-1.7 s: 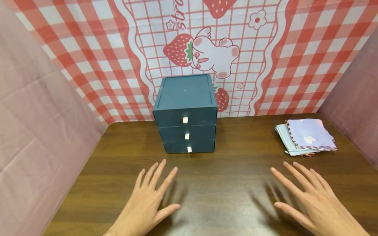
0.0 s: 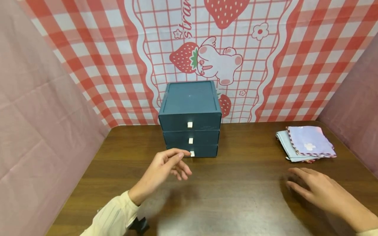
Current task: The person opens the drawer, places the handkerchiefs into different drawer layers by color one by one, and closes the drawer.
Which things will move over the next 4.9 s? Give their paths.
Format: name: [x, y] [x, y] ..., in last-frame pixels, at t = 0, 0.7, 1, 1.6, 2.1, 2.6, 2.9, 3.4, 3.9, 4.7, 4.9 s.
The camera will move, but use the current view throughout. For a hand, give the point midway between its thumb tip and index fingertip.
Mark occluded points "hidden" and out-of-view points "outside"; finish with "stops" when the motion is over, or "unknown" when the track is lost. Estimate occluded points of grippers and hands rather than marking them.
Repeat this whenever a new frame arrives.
left hand: [191, 154] [191, 141] [192, 139] [195, 134] [199, 128] [199, 126] [200, 136] [200, 161] [201, 157] [199, 160] [199, 161]
right hand: [289, 177] [305, 146] [305, 144] [307, 138] [312, 132] [317, 129] [317, 130] [318, 130] [320, 129] [323, 129] [323, 129]

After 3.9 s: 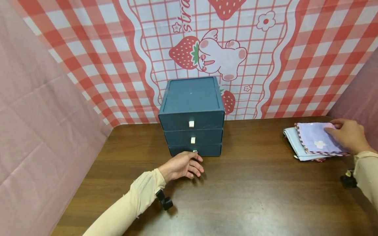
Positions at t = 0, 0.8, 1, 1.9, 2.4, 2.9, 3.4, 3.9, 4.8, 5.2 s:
teal drawer with white tab: [195, 149] [196, 152] [196, 153] [193, 158] [191, 160] [191, 163] [190, 168] [187, 171] [187, 174] [187, 176]
lavender handkerchief with striped trim: [317, 138] [320, 138] [320, 138] [320, 137] [318, 137] [318, 139] [319, 143] [317, 144] [305, 138] [299, 139]
left hand: [204, 157] [202, 160] [202, 161] [201, 168] [201, 171] [202, 176] [202, 185] [201, 190] [202, 195] [202, 197]
right hand: [332, 126] [335, 126] [336, 126] [331, 121] [326, 118] [326, 119] [328, 128] [324, 133] [326, 120] [321, 121]

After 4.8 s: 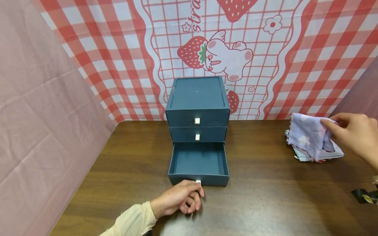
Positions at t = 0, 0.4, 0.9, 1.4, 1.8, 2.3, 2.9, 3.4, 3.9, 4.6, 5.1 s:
teal drawer with white tab: [198, 165] [198, 166] [199, 169] [199, 171] [199, 173] [200, 173] [199, 173] [199, 174] [197, 176] [200, 178] [201, 178]
lavender handkerchief with striped trim: [309, 135] [305, 134] [296, 138] [281, 144] [270, 146] [248, 150] [227, 152] [210, 154] [199, 158] [197, 170] [199, 172]
left hand: [206, 190] [206, 192] [206, 196] [207, 202] [207, 206] stops
right hand: [327, 122] [323, 123] [315, 126] [300, 133] [289, 136] [266, 141] [241, 143] [225, 143] [211, 147] [211, 157] [214, 157]

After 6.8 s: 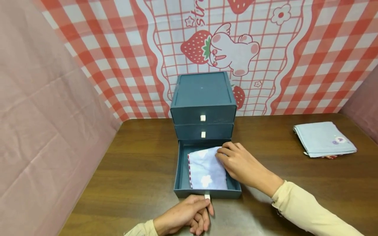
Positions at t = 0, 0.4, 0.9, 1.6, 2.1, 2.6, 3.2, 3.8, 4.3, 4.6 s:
teal drawer with white tab: [207, 176] [207, 176] [207, 176] [208, 176] [209, 174] [207, 171] [204, 168] [203, 166] stops
lavender handkerchief with striped trim: [207, 169] [207, 169] [209, 169] [215, 162] stops
left hand: [215, 208] [215, 208] [215, 207] [217, 207] [218, 204] [216, 198] [213, 193] [211, 186] [212, 180] [212, 178]
right hand: [221, 157] [221, 160] [225, 162] [237, 165] [243, 167] [253, 166] [265, 153] [280, 144] [291, 140] [295, 138]

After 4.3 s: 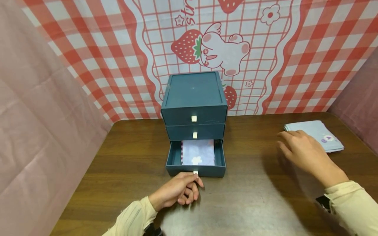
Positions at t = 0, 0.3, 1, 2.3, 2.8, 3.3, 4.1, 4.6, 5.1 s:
teal drawer with white tab: [196, 165] [196, 164] [196, 162] [196, 152] [197, 148] [197, 145] [206, 146] stops
light blue handkerchief: [318, 134] [318, 134] [318, 134] [318, 134] [318, 134] [318, 134] [312, 137] [318, 143] [314, 145]
left hand: [204, 181] [204, 179] [205, 175] [205, 163] [205, 157] [206, 154] [205, 149] [203, 140] [200, 141]
right hand: [281, 139] [285, 137] [297, 135] [309, 132] [310, 126] [315, 126] [315, 127] [321, 125] [324, 131]

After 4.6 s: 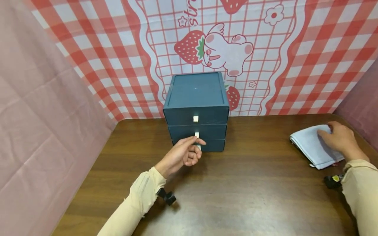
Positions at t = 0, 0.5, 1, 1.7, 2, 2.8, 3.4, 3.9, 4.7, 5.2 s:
teal drawer with white tab: [197, 132] [197, 132] [197, 132] [197, 134] [197, 134] [198, 135] [197, 136] [197, 138] [197, 139] [197, 141]
light blue handkerchief: [315, 146] [314, 146] [313, 144] [314, 139] [314, 138] [318, 136] [321, 134] [315, 131] [309, 130] [298, 130]
left hand: [205, 140] [202, 141] [204, 137] [204, 140] [203, 142] [205, 142] [206, 144] [204, 148] [205, 154] [205, 158]
right hand: [326, 127] [329, 132] [332, 133] [336, 125] [337, 123] [333, 116] [334, 112] [330, 108] [328, 108] [322, 108]

